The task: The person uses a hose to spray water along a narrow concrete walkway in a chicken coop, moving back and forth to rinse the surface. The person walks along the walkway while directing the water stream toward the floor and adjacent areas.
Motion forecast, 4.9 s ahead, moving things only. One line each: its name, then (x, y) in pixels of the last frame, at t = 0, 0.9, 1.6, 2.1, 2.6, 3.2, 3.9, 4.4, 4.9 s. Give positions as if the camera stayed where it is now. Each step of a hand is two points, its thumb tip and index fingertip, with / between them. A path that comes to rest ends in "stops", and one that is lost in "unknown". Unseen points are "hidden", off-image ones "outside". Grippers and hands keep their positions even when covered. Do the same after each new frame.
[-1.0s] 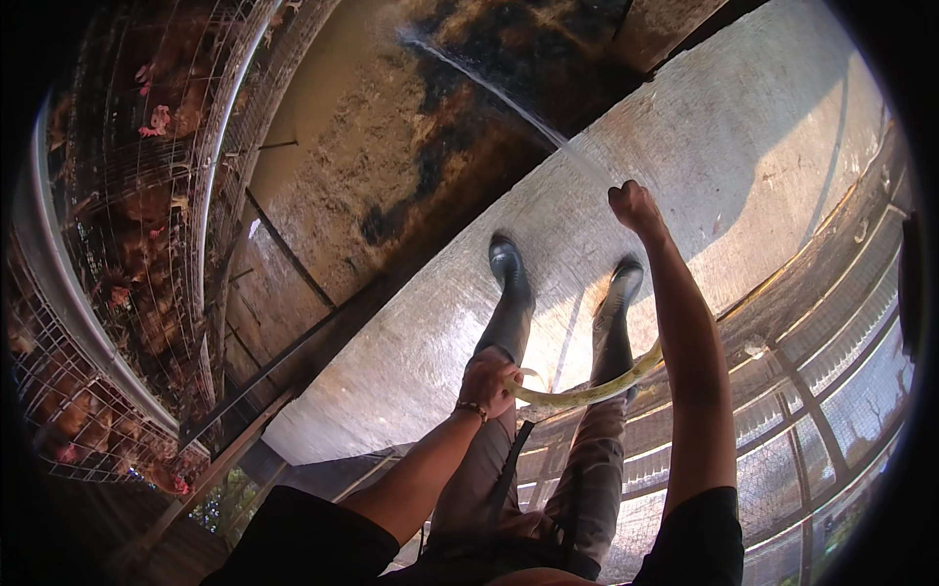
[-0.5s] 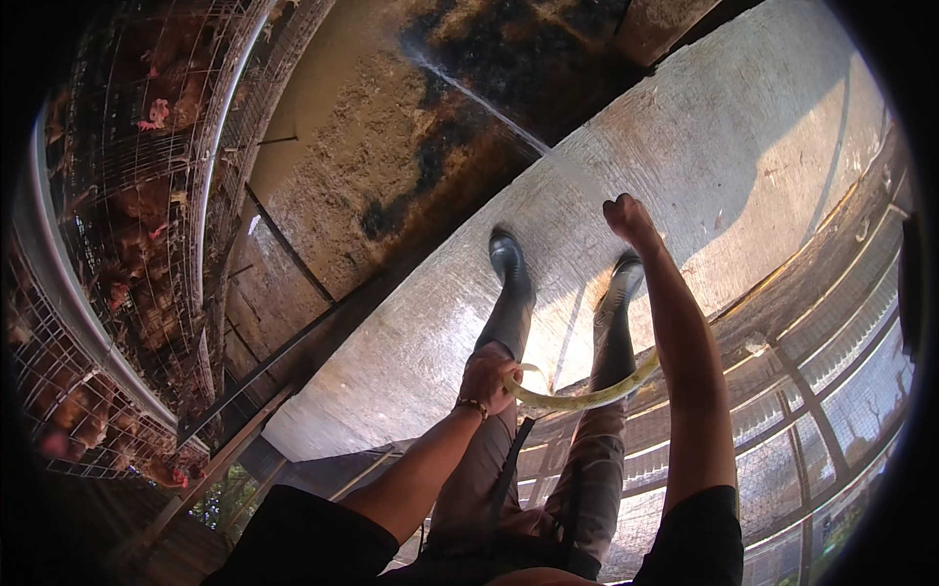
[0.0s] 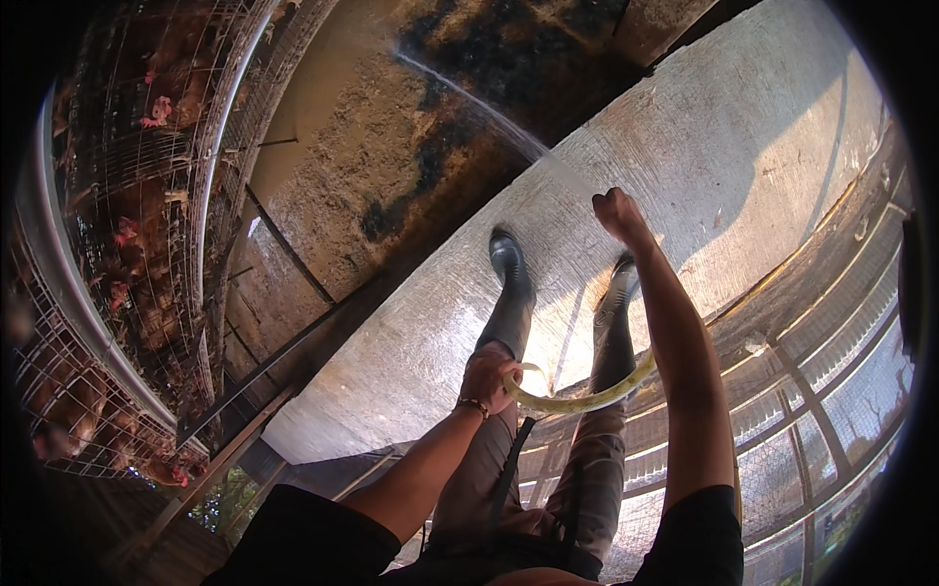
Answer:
yellowish-green water hose: (584, 403) (579, 409) (577, 417) stops
right hand: (600, 199)/(609, 209) (605, 222)/(613, 228) (598, 238)/(606, 243) (592, 248)/(600, 252) (591, 245)/(598, 251) (599, 236)/(607, 243) (598, 241)/(605, 248) (592, 236)/(600, 241) (592, 234)/(601, 238)

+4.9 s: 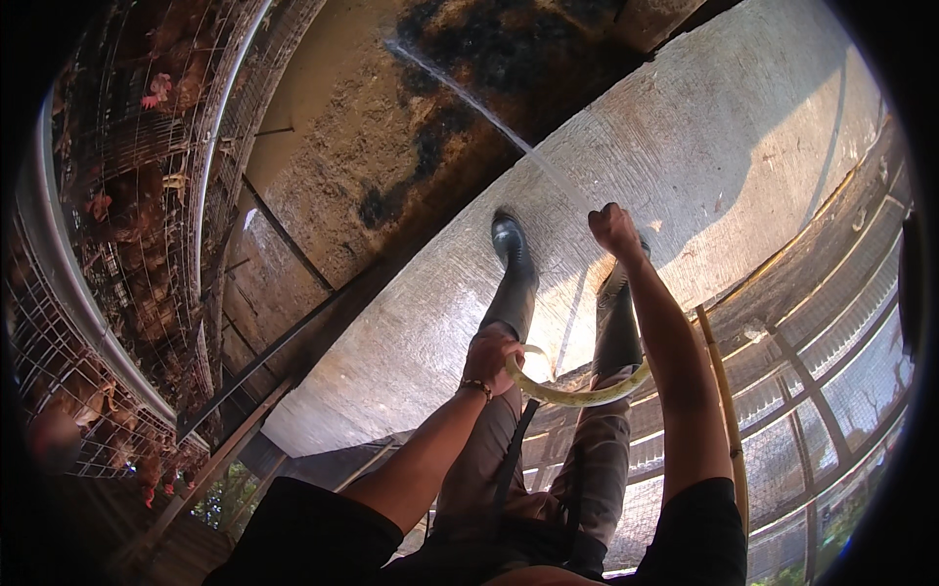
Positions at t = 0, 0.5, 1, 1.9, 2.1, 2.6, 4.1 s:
yellowish-green water hose: (582, 398) (582, 402) (581, 403) (588, 404) (600, 405) (661, 401) (646, 431)
left hand: (519, 359)/(517, 356) (519, 359)/(517, 357) (519, 360)/(518, 358) (518, 366)/(517, 362) (524, 368)/(523, 361) (553, 370)/(548, 374) (567, 410)/(566, 410)
right hand: (597, 214)/(606, 219) (594, 223)/(602, 228) (590, 222)/(598, 227) (606, 209)/(613, 216) (622, 208)/(626, 216) (669, 199)/(667, 207) (605, 234)/(603, 238)

